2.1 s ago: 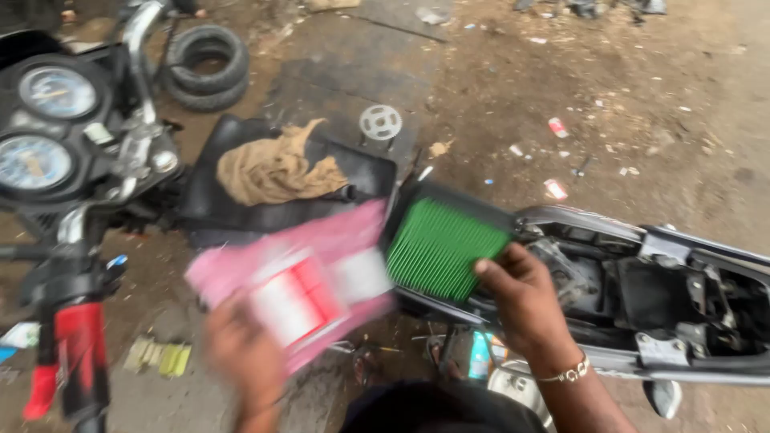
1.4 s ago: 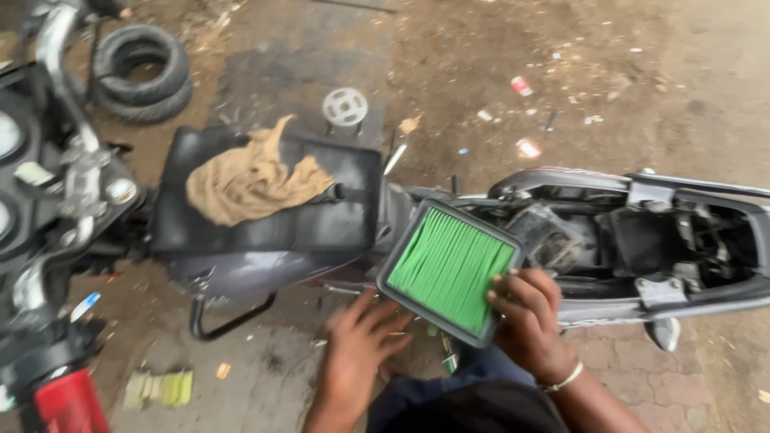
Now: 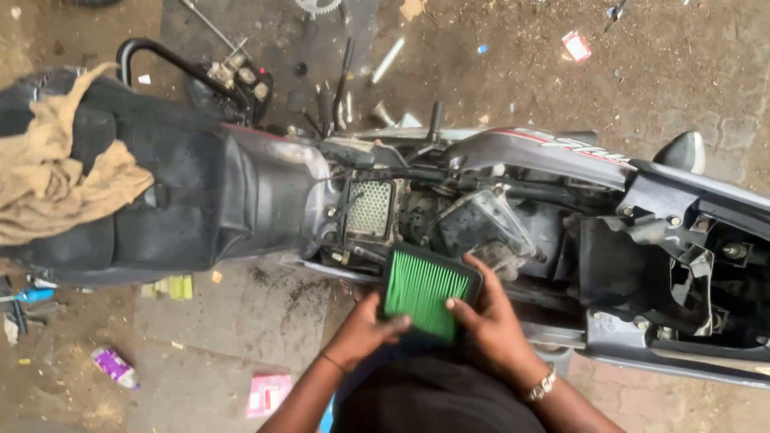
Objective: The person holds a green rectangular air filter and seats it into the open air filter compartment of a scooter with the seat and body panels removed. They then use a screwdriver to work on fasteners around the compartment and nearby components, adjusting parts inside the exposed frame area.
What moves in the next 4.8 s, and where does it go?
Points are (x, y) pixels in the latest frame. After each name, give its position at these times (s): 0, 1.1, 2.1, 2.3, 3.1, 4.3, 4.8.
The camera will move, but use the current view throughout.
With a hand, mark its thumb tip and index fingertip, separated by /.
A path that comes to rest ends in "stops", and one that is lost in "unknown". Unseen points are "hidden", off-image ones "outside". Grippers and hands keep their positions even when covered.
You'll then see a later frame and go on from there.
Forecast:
green rectangular air filter: (430, 293) (418, 331) (399, 221) (389, 215) (378, 217) hidden hidden
left hand: (405, 316)/(400, 290) (356, 184)/(353, 173) (349, 214)/(339, 210) (350, 210)/(340, 209) (343, 215)/(335, 202) (345, 222)/(339, 210) (345, 222)/(339, 209)
right hand: (447, 305)/(464, 257) (424, 359)/(440, 334) (413, 222)/(450, 202) (406, 212)/(433, 197) (396, 203)/(408, 193) (371, 250)/(363, 218) (375, 254)/(367, 222)

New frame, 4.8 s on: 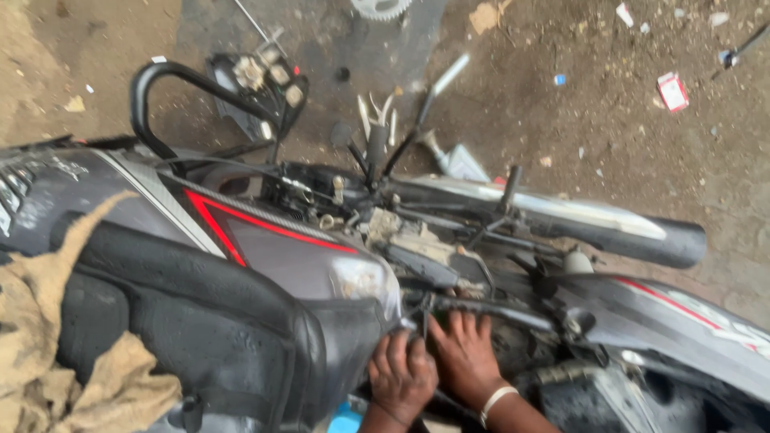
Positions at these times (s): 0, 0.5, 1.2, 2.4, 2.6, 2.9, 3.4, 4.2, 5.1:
green rectangular air filter: hidden (448, 311) (460, 294) (456, 323) (456, 323) (456, 323) (456, 323) (456, 323) hidden
dusty black air box cover: (598, 402) (598, 402) (598, 402) (541, 397) (529, 381) (539, 391) (529, 373) (520, 346) (491, 311)
left hand: (421, 348)/(418, 336) (421, 341)/(420, 335) (427, 345)/(422, 333) (433, 338)/(430, 315) (435, 337)/(432, 311) (437, 338)/(432, 311) (433, 335)/(433, 304) (437, 343)/(435, 330) (437, 343)/(435, 334)
right hand: (439, 358)/(431, 314) (431, 352)/(419, 318) (424, 344)/(415, 312) outside (532, 413)/(561, 410) (524, 418)/(562, 416) (514, 390)/(559, 396) (501, 371)/(544, 369) (458, 321)/(477, 305)

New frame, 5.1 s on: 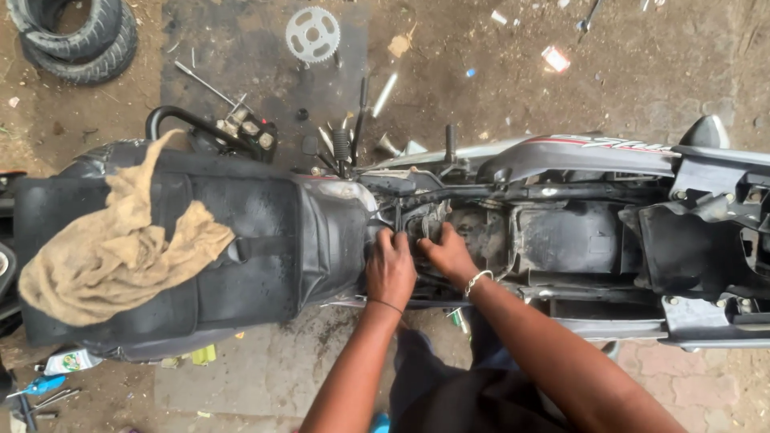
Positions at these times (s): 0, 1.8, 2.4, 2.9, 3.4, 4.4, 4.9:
dusty black air box cover: (448, 233) (436, 250) stops
green-handled screwdriver: hidden (358, 301) (358, 301) (358, 301) (436, 398) (562, 340) (454, 275)
left hand: (405, 250)/(401, 242) (360, 421)/(359, 423) unknown
right hand: (422, 242)/(435, 231) (453, 364)/(449, 345) (432, 364)/(435, 356) (389, 292)/(382, 277) (434, 392)/(435, 387) (545, 340)/(540, 334) (452, 261)/(444, 266)

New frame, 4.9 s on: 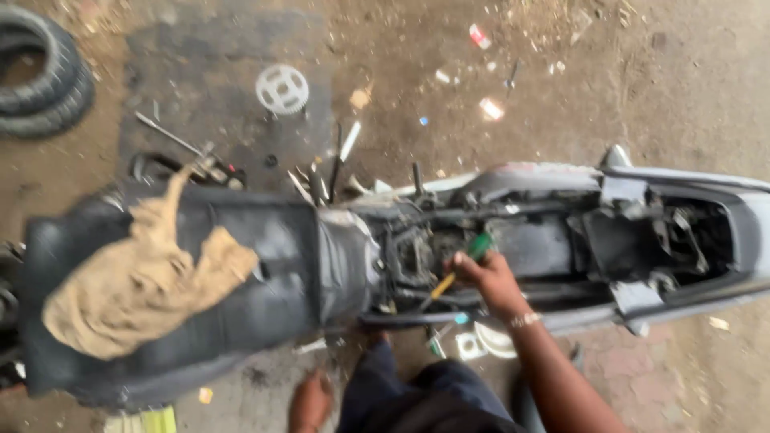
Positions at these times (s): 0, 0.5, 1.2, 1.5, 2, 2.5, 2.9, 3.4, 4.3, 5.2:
green-handled screwdriver: (462, 265) (456, 254) (472, 248) (464, 238) (457, 228) (452, 226) (444, 216) (438, 211) (448, 218) (447, 214)
left hand: (327, 377)/(324, 372) (349, 410)/(346, 383) (444, 233)/(451, 232) (443, 236)/(447, 235) (440, 233)/(447, 234) (437, 231)/(443, 230) (441, 237)/(447, 237) (438, 269)/(424, 240) (435, 268)/(427, 245) (446, 275)/(424, 248)
right hand: (457, 253)/(450, 260) (446, 257)/(444, 259) (462, 252)/(460, 241) (470, 251)/(471, 234) (476, 240)/(470, 226) (472, 240)/(462, 227) (463, 221)/(455, 211) (452, 228)/(453, 217) (451, 228)/(467, 219) (454, 224)/(468, 213)

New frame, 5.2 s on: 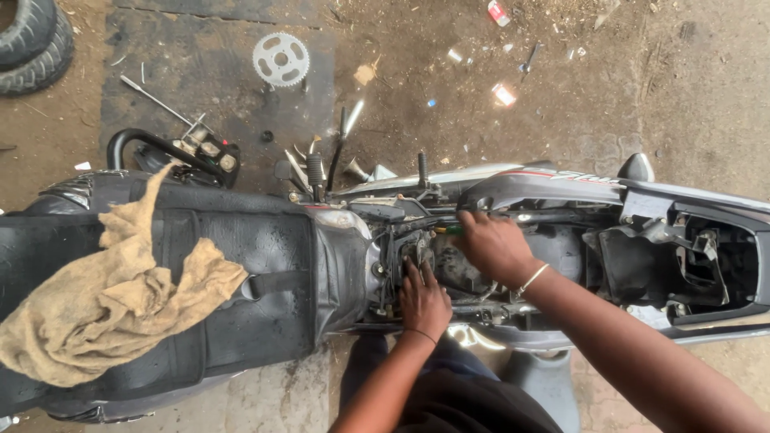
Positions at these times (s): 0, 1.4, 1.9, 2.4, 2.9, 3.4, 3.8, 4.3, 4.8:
green-handled screwdriver: (449, 230) (407, 310) (398, 303) (381, 313) hidden hidden hidden hidden hidden
left hand: (441, 288)/(420, 258) (422, 338)/(411, 308) (420, 324)/(404, 295) (467, 296)/(462, 278) (444, 280)/(420, 247) (463, 268)/(413, 245) (460, 284)/(418, 249) (421, 357)/(414, 335) outside
right hand: (455, 240)/(471, 228) (420, 342)/(425, 327) (413, 328)/(402, 310) (397, 318)/(391, 300) (393, 325)/(396, 309) (383, 329)/(384, 314) (391, 314)/(394, 298) (371, 331)/(390, 303) (379, 321)/(384, 289)

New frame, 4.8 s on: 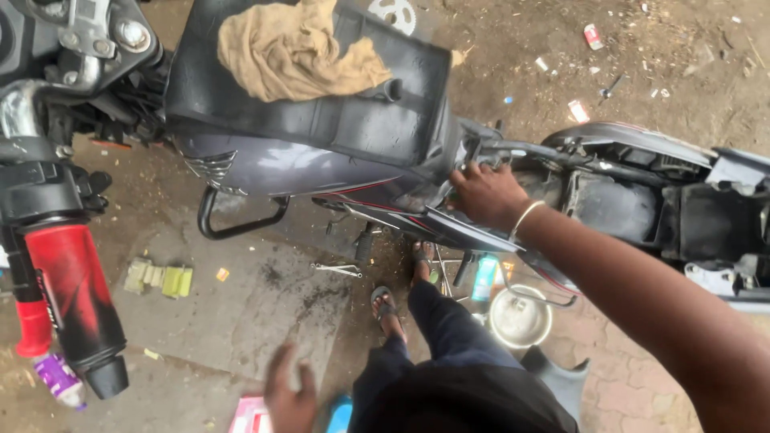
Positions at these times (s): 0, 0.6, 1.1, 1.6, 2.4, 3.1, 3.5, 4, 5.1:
left hand: (310, 361)/(298, 344) (152, 283)/(91, 276) (115, 295)/(48, 279) (127, 315)/(51, 309) (124, 298)/(55, 276) (123, 291)/(46, 277) (113, 287)/(34, 292) (119, 287)/(48, 273) (105, 292)/(22, 287)
right hand: (449, 201)/(457, 181) (464, 206)/(452, 191) (474, 215)/(475, 208) (459, 205)/(460, 204) (464, 204)/(450, 181) (454, 205)/(462, 194) (459, 196)/(467, 191) (453, 200)/(469, 203) (457, 220)/(461, 207)

